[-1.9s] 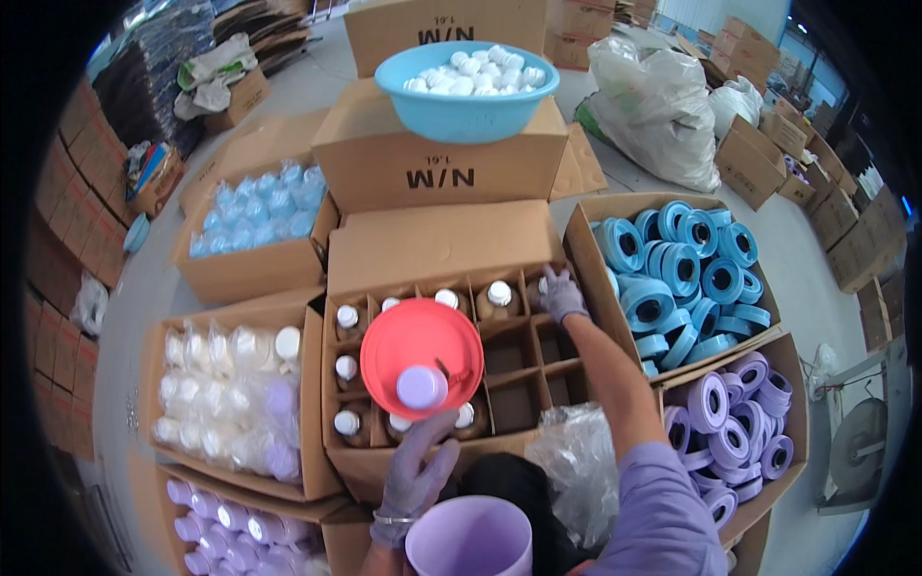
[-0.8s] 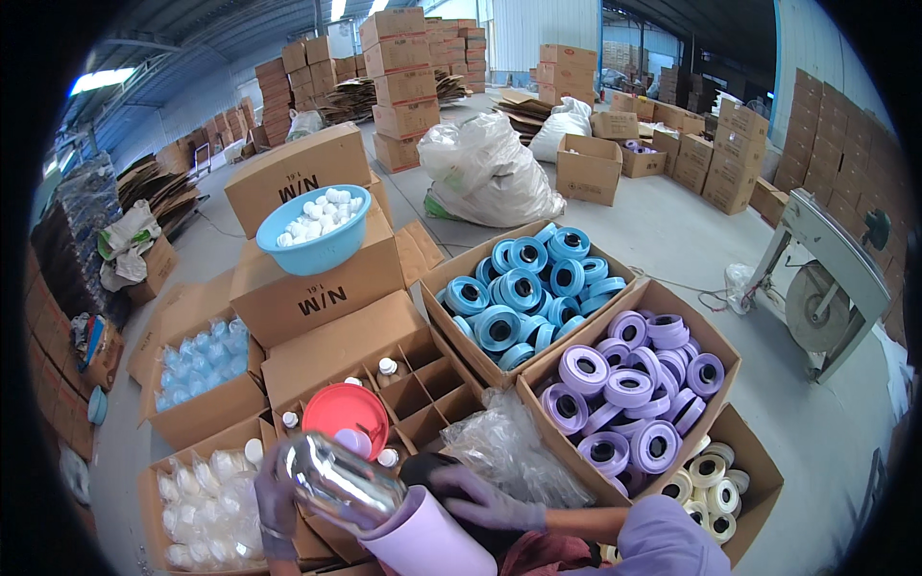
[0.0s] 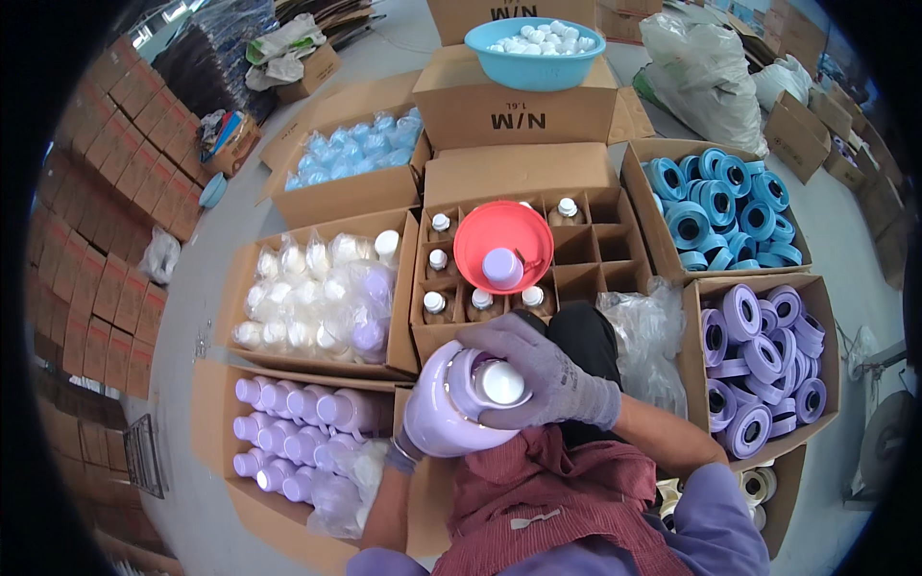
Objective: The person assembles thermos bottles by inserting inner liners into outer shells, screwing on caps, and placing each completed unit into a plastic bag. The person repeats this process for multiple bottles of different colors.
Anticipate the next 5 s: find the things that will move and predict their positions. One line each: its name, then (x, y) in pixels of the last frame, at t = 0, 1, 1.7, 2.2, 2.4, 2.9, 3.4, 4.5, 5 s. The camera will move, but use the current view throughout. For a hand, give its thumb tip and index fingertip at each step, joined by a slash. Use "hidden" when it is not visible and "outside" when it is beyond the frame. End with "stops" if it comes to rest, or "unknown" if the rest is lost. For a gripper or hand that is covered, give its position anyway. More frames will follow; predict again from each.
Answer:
purple thermos shell: (454, 406) (526, 416) (544, 411) (545, 412) (545, 412) (545, 412) (540, 417) (604, 450) (575, 398)
silver glass liner: (497, 384) (530, 377) (540, 362) (544, 369) (544, 369) (544, 369) hidden hidden hidden
purple thermos base: hidden hidden (742, 314) (549, 248) (557, 249) (527, 248) (535, 356) (663, 426) (659, 400)
left hand: (527, 420)/(511, 351) (529, 385)/(539, 359) (539, 376)/(545, 352) (526, 273)/(539, 251) (567, 306)/(540, 234) (537, 292)/(507, 238) (514, 401)/(530, 344) (567, 466)/(575, 440) (556, 424)/(563, 408)
right hand: (481, 419)/(463, 343) (502, 285)/(487, 249) (733, 339)/(751, 307) (574, 281)/(555, 253) (549, 255)/(536, 249) (537, 260)/(519, 269) (561, 313)/(541, 317) (642, 415)/(641, 393) (661, 351)/(632, 347)

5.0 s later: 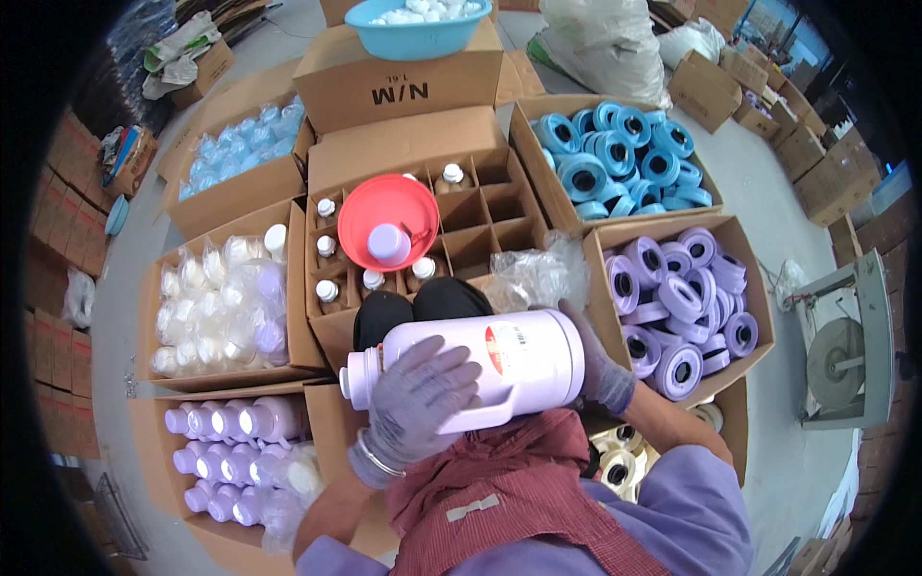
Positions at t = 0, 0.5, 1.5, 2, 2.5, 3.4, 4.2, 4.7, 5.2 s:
purple thermos shell: (475, 369) (456, 368) (357, 330) (290, 342) (282, 238) (458, 396) (453, 373) (455, 401) (455, 401)
purple thermos base: (568, 356) (529, 326) (389, 271) (249, 271) (215, 214) hidden hidden hidden hidden
purple cup cap: (388, 243) (388, 243) (388, 243) (385, 249) (379, 274) (439, 326) (439, 327) (429, 325) (429, 325)
clear plastic bag: hidden hidden hidden hidden hidden (217, 297) (232, 311) (193, 222) (311, 255)
left hand: (458, 400)/(461, 383) (411, 344)/(410, 334) (293, 330)/(290, 318) (261, 377)/(271, 351) (323, 298)/(316, 281) (353, 335)/(357, 311) (242, 325)/(233, 325) (124, 197)/(136, 175) (328, 296)/(329, 287)
right hand: (559, 306)/(529, 306) (526, 282)/(511, 253) (377, 260)/(350, 236) (380, 265)/(361, 231) (373, 287)/(377, 241) (413, 308)/(404, 312) (412, 294)/(394, 308) (325, 285)/(292, 236) (386, 242)/(399, 234)

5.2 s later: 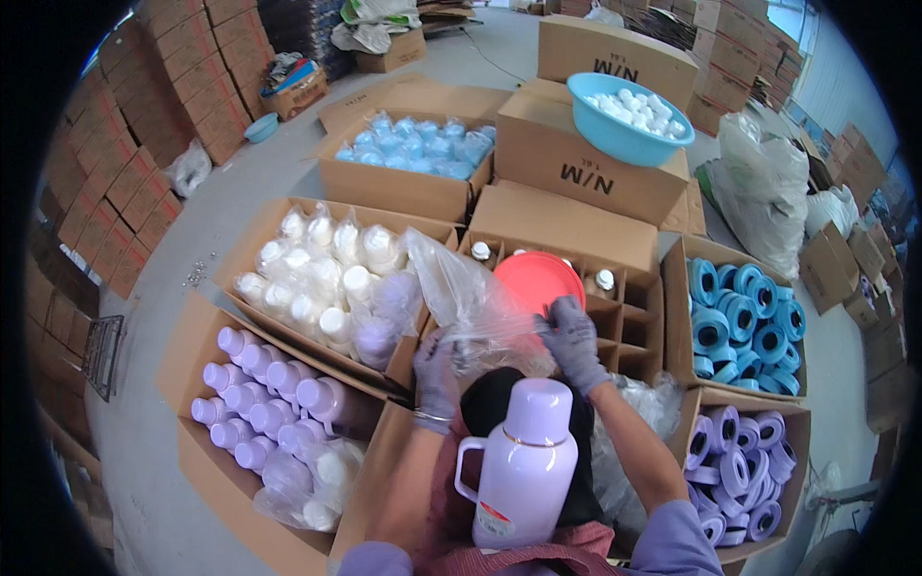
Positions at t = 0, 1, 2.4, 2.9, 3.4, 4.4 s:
purple thermos shell: (523, 482) (405, 484) (334, 264) (403, 281) (413, 261) (413, 261)
purple cup cap: (539, 410) (312, 470) (275, 296) (338, 274) (417, 249) (417, 249)
clear plastic bag: (473, 305) (351, 477) (327, 278) (409, 260) (414, 243) (414, 243)
white thermos shell: (411, 272) (411, 272) (410, 194) (510, 249) (497, 379) (555, 418)
white cup cap: (414, 257) (414, 257) (445, 170) (586, 283) (552, 305) (514, 318)
left hand: (460, 341)/(461, 333) (368, 504)/(375, 490) (332, 303)/(339, 291) (421, 265)/(411, 237) (465, 341)/(460, 338) (532, 270)/(567, 281)
right hand: (532, 321)/(545, 318) (494, 512)/(492, 505) (468, 194)/(449, 150) (608, 272)/(596, 271) (559, 322)/(576, 285) (617, 318)/(635, 284)

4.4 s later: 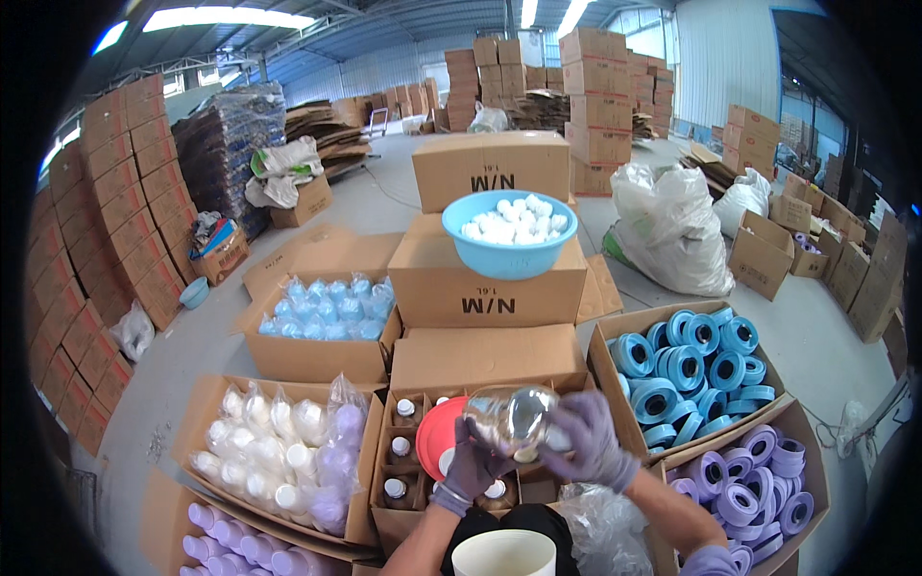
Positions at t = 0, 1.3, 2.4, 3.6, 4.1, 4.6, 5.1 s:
white thermos shell: (504, 556) outside outside outside outside outside outside
silver glass liner: (511, 420) outside (490, 574) (497, 573) (497, 573) (497, 573) hidden
cream thermos base: hidden hidden hidden (605, 503) (464, 471) (489, 496) (490, 566)
left hand: (455, 420)/(496, 416) outside/(388, 527) outside/(503, 554) (589, 526)/(595, 501) (420, 482)/(460, 458) (469, 542)/(462, 485) outside/(491, 565)
right hand: (543, 447)/(548, 414) outside/(409, 565) outside (623, 521)/(631, 492) (476, 508)/(489, 457) (507, 475)/(484, 505) (515, 536)/(496, 530)

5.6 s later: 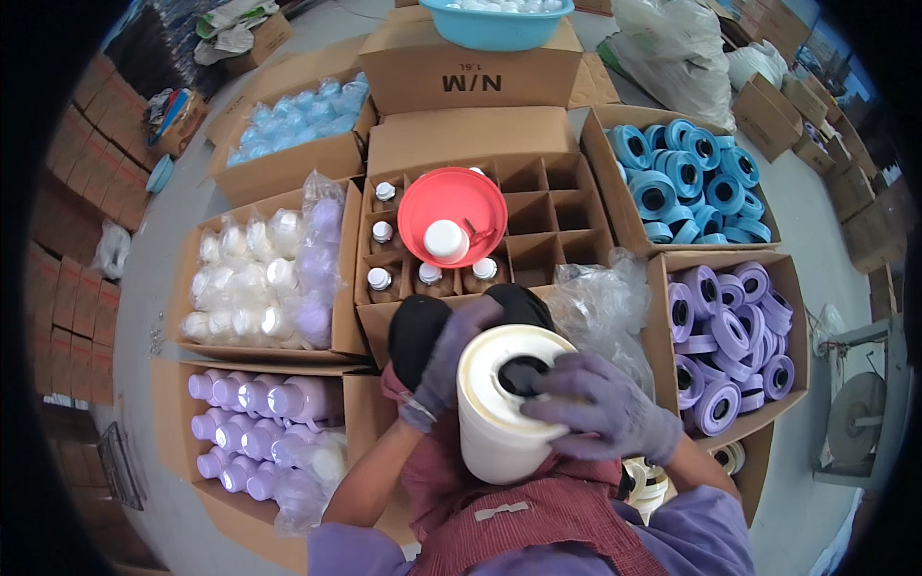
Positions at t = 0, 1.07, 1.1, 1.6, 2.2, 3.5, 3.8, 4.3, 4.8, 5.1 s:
white thermos shell: (507, 426) (531, 362) (535, 362) (518, 363) (520, 381) (528, 423) (551, 428) (495, 442) (502, 410) (496, 452)
cream thermos base: (519, 377) (623, 368) (626, 371) (596, 342) (564, 314) (540, 365) (569, 368) (493, 401) (500, 348) (485, 412)
red-handled pronged wrench: (478, 233) (478, 233) (478, 233) (478, 233) (478, 233) (536, 316) (582, 321) (460, 375) (475, 213) (475, 213)
left hand: (495, 350)/(494, 323) (518, 388)/(528, 369) (521, 389)/(531, 372) (447, 355)/(459, 337) (452, 391)/(456, 377) (505, 361)/(499, 326) (562, 380)/(528, 349) (455, 359)/(481, 329) (434, 402)/(446, 398) (442, 414)/(451, 405)
right hand: (555, 437)/(527, 398) (618, 322)/(580, 312) (618, 316)/(579, 315) (591, 286)/(558, 272) (523, 280)/(510, 283) (534, 311)/(556, 328) (576, 334)/(589, 356) (486, 369)/(467, 344) (475, 274)/(454, 231) (532, 472)/(460, 414)

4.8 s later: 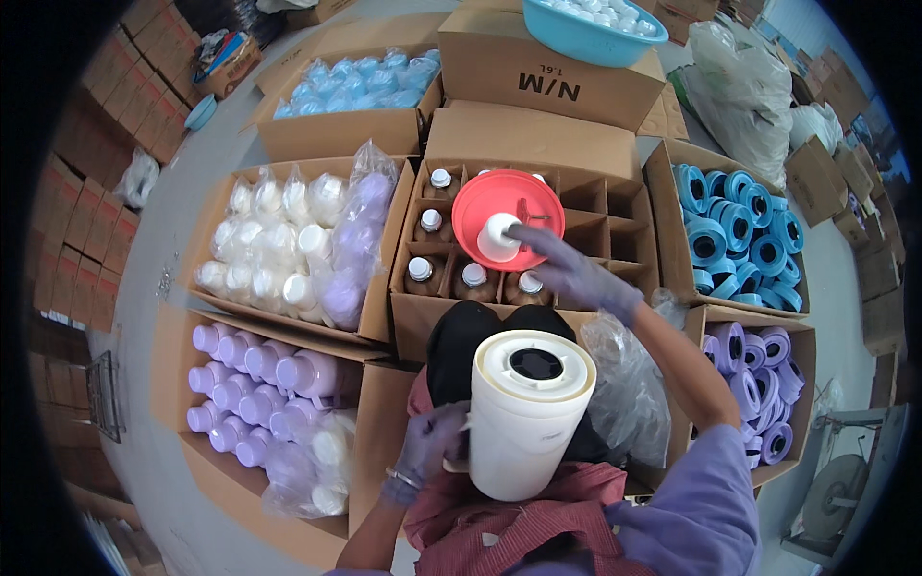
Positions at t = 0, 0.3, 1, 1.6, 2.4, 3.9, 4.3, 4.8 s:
white thermos shell: (521, 429) (514, 474) (379, 322) (546, 405) (533, 387) (517, 443) (519, 433) (309, 404)
white cup cap: (500, 236) (500, 236) (497, 243) (550, 280) (565, 360) (520, 359) (525, 348) (261, 458)
cream thermos base: (534, 369) (525, 443) (299, 310) (539, 500) hidden hidden hidden hidden
clear plastic bag: (326, 197) (326, 197) (326, 197) (326, 197) (317, 200) (533, 376) (514, 407) (302, 430)
left hand: (457, 411)/(469, 408) (465, 427)/(473, 417) (356, 367)/(358, 393) (478, 385)/(473, 319) (321, 200)/(323, 196) (437, 434)/(446, 426) (448, 432)/(445, 397) (332, 455)/(337, 451)
right hand: (528, 291)/(513, 239) (557, 505)/(500, 442) (502, 256)/(482, 227) (568, 272)/(513, 256) (590, 299)/(568, 297) (566, 478)/(569, 471) (573, 512)/(570, 502) (367, 367)/(359, 357)

